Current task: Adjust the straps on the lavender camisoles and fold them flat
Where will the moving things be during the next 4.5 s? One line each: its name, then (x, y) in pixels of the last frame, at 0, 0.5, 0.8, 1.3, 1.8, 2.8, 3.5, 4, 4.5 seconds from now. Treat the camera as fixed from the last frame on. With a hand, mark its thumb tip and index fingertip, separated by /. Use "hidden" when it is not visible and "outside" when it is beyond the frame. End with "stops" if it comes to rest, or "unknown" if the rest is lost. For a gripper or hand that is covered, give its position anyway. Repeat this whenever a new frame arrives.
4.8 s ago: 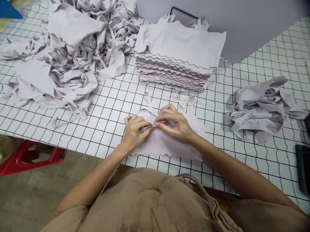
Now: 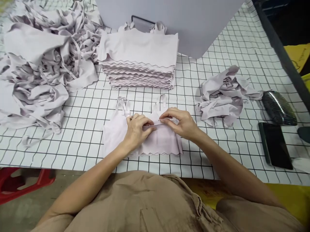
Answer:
left hand: (154, 127)/(152, 127) (156, 127)/(152, 129) (156, 126)/(152, 129) (156, 126)/(153, 129) (156, 126)/(154, 129) (160, 108)/(158, 108) (167, 103)/(163, 102) (172, 88)/(165, 83) (168, 90)/(164, 86)
right hand: (162, 119)/(161, 122) (155, 123)/(155, 127) (155, 122)/(154, 127) (156, 122)/(156, 127) (161, 119)/(164, 123) (160, 139)/(152, 130) (156, 156)/(148, 138) stops

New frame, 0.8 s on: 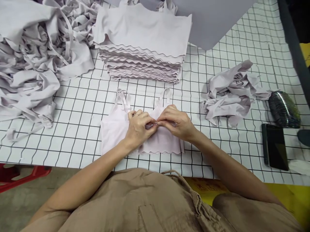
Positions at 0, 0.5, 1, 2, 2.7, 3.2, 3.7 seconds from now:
left hand: (158, 124)/(154, 127) (158, 123)/(154, 127) (158, 123)/(156, 126) (163, 104)/(161, 104) (171, 99)/(167, 97) (180, 82)/(171, 76) (174, 85)/(169, 80)
right hand: (157, 120)/(157, 125) (159, 119)/(158, 125) (165, 116)/(167, 121) (162, 138)/(154, 128) (157, 155)/(149, 136) stops

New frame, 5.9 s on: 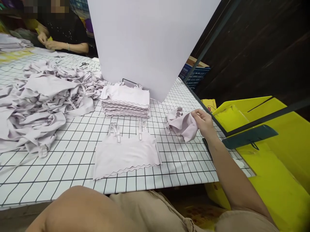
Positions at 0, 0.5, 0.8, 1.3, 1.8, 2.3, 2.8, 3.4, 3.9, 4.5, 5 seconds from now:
lavender camisole with scalloped hem: (185, 126) (182, 127) (162, 121) (138, 129) (132, 117) (130, 104) (128, 125) (130, 152) stops
right hand: (190, 112)/(192, 116) (184, 108)/(185, 112) (178, 96)/(177, 101) (145, 114)/(138, 107) (154, 109)/(159, 110) (163, 87)/(166, 88) (152, 121)/(153, 122) (155, 163)/(149, 153) (124, 133)/(123, 136) (108, 116)/(113, 116) (115, 119)/(111, 119)

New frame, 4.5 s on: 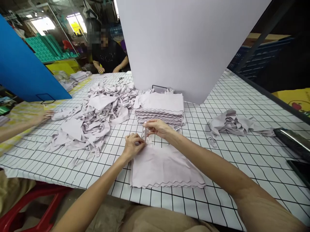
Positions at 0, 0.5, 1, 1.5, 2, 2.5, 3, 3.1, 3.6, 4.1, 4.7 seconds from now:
left hand: (145, 143)/(144, 145) (144, 134)/(147, 136) (148, 142)/(148, 144) (151, 149)/(149, 151) (151, 158)/(148, 156) (152, 157)/(150, 159) stops
right hand: (141, 126)/(145, 125) (147, 129)/(143, 129) (149, 137)/(146, 135) (149, 149)/(144, 148) (153, 149)/(153, 151) (151, 153)/(152, 155) stops

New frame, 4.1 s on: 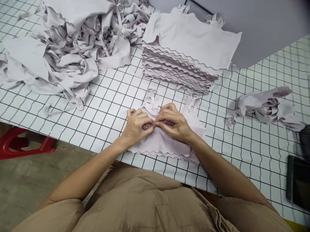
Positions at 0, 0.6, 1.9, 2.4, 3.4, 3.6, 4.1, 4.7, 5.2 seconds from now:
lavender camisole with scalloped hem: (162, 140) (162, 140) (168, 138) (167, 133) (176, 140) (177, 143) (180, 145) (181, 145) (173, 138)
left hand: (153, 124)/(152, 126) (154, 124)/(152, 127) (152, 113)/(153, 105) (191, 104)/(189, 104) (196, 98)/(197, 99) (199, 88)/(204, 99) (213, 118)/(205, 112) (211, 122)/(200, 116) (183, 128)/(182, 123)
right hand: (156, 121)/(156, 124) (156, 122)/(156, 126) (195, 74)/(188, 73) (203, 99)/(196, 96) (241, 83)/(231, 89) (225, 99)/(212, 101) (220, 107)/(210, 108) (205, 119)/(198, 116) (202, 119)/(201, 121)

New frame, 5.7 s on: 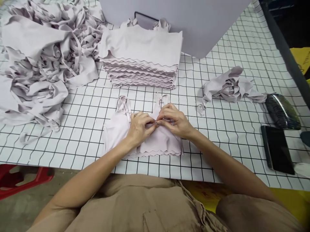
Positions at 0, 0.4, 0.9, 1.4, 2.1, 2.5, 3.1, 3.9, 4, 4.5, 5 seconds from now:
right hand: (157, 121)/(158, 124) (158, 120)/(158, 124) (158, 120)/(157, 124) (157, 120)/(158, 124) (158, 120)/(158, 124) (158, 120)/(158, 124) (158, 120)/(158, 124) (159, 120)/(160, 128) (159, 120)/(163, 127) (156, 89)/(164, 94) (163, 93)/(162, 94)

